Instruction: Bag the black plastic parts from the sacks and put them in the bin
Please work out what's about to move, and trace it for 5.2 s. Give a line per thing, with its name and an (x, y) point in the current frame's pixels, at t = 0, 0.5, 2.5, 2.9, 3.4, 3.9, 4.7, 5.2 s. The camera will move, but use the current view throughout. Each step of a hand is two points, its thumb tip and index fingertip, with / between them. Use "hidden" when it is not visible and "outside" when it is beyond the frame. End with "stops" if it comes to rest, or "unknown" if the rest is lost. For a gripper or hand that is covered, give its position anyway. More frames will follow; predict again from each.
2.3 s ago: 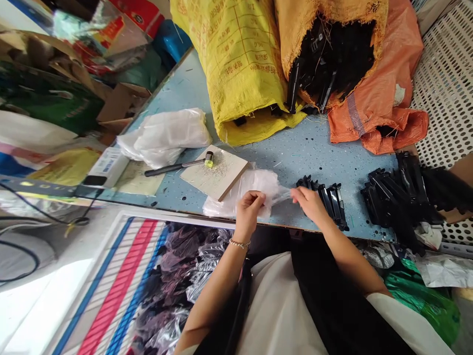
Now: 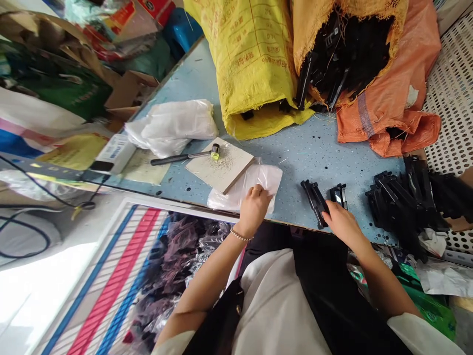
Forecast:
bundle of black plastic parts: (315, 202) (302, 201) hidden hidden hidden hidden hidden hidden
bundle of black plastic parts: (338, 197) (338, 197) (340, 207) (327, 199) (293, 196) (278, 201) (289, 192) (289, 199)
small clear plastic bag: hidden hidden (257, 188) (263, 184) (260, 188) (258, 186) (267, 182) (279, 176)
left hand: (273, 197)/(269, 199) (261, 192)/(252, 189) (190, 237)/(191, 239) (268, 193)/(267, 195) (260, 187)/(252, 185) (242, 187)/(246, 186) (262, 208)/(273, 192) (270, 207)/(275, 191)
right hand: (325, 212)/(324, 203) (306, 214)/(304, 217) (343, 199)/(332, 190) (340, 202)/(338, 197) (298, 211)/(298, 215) (289, 212)/(289, 213) (290, 205)/(285, 204) (295, 207)/(288, 208)

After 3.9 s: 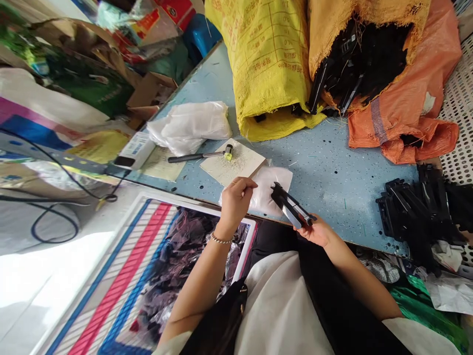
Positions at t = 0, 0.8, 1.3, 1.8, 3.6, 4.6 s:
bundle of black plastic parts: (291, 205) (304, 196) (306, 203) (294, 214) (171, 245) hidden
small clear plastic bag: (268, 187) (277, 185) (290, 179) (289, 195) (174, 238) hidden
left hand: (254, 188)/(257, 188) (272, 210)/(285, 195) (280, 210)/(288, 194) (299, 232)/(284, 194) (198, 238)/(197, 238) (257, 209)/(260, 179)
right hand: (297, 216)/(297, 216) (300, 208)/(295, 207) (306, 211)/(298, 211) (300, 217)/(299, 211) (291, 206)/(286, 202) (266, 185)/(270, 176)

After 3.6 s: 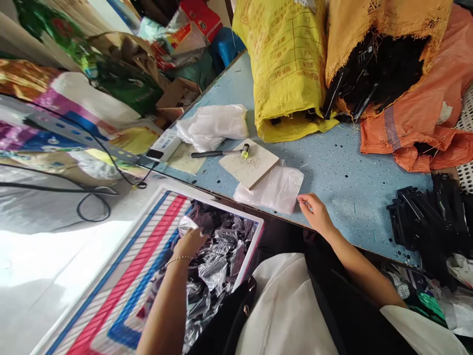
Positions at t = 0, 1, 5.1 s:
left hand: (211, 229)/(209, 229) (267, 205)/(273, 177) (321, 159)/(313, 157)
right hand: (301, 204)/(297, 200) (278, 183)/(282, 175) unknown

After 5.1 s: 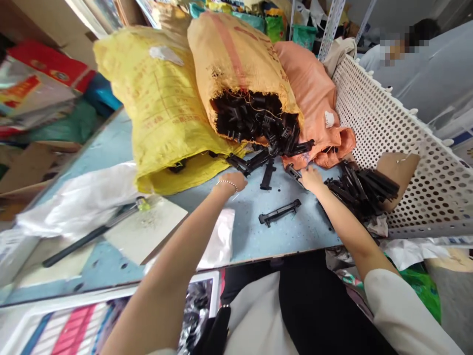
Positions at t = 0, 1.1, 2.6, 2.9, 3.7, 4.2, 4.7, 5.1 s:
long black plastic part: (279, 212) (272, 236) hidden hidden hidden hidden hidden hidden
long black plastic part: hidden (253, 192) (254, 224) (248, 219) (244, 223) (248, 233) hidden hidden
long black plastic part: hidden hidden (251, 166) (251, 166) (251, 166) (256, 165) (252, 219) (246, 224)
left hand: (250, 184)/(243, 184) (278, 244)/(277, 243) (257, 212)/(261, 221) (248, 205)/(257, 211) (248, 212)/(246, 212) (251, 222)/(250, 211) (263, 222)/(266, 210) (255, 214)/(260, 217)

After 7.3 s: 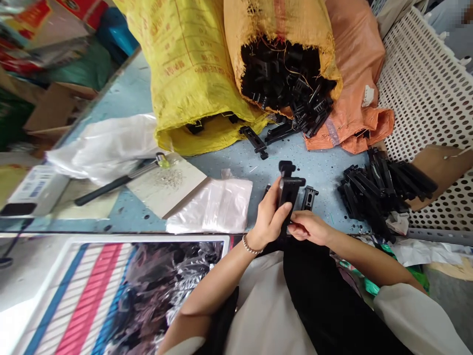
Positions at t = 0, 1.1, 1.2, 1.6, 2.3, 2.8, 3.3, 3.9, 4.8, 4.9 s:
long black plastic part: (287, 197) (264, 189) (254, 196) (269, 203) (268, 208) hidden hidden hidden hidden hidden
bundle of black plastic parts: (254, 141) (254, 141) (254, 141) (254, 141) (241, 174) (275, 204) (267, 204) stops
left hand: (289, 197)/(288, 191) (271, 191)/(256, 174) (263, 192)/(253, 177) (270, 196)/(270, 189) (232, 168)/(247, 164) (278, 198)/(274, 189) (267, 192)/(271, 195) unknown
right hand: (289, 215)/(294, 231) (290, 211)/(294, 219) (301, 206)/(308, 209) (311, 195)/(317, 199) (265, 167)/(255, 166) (283, 177)/(281, 194) (271, 227)/(279, 231) (307, 204)/(307, 186) (274, 230)/(272, 221) (274, 228)/(270, 224)

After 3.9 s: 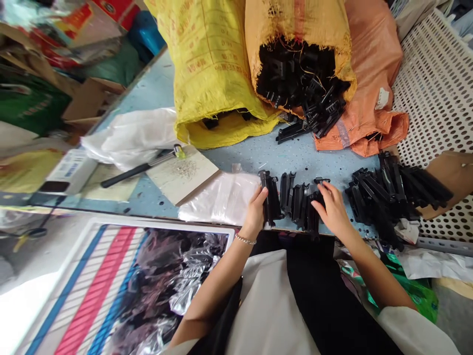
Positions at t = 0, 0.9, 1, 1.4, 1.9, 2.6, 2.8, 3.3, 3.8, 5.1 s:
bundle of black plastic parts: (273, 199) (272, 199) (271, 200) (260, 205) (269, 202) (246, 206) (243, 206) (192, 255) hidden hidden
small clear plastic bag: (231, 197) (234, 197) (233, 198) (227, 199) (232, 198) (231, 195) (223, 196) (204, 238) hidden hidden
bundle of black plastic parts: (287, 193) (287, 193) (287, 193) (287, 193) (287, 193) (287, 193) (287, 193) (287, 193) (280, 181) (255, 204)
right hand: (313, 202)/(315, 184) (279, 224)/(277, 215) (280, 222)/(275, 219) (277, 212)/(262, 224) (284, 210)/(272, 221) (265, 207)/(250, 224) (261, 204)/(248, 221) (265, 218)/(253, 209) (290, 173)/(282, 171) (265, 215)/(262, 216)

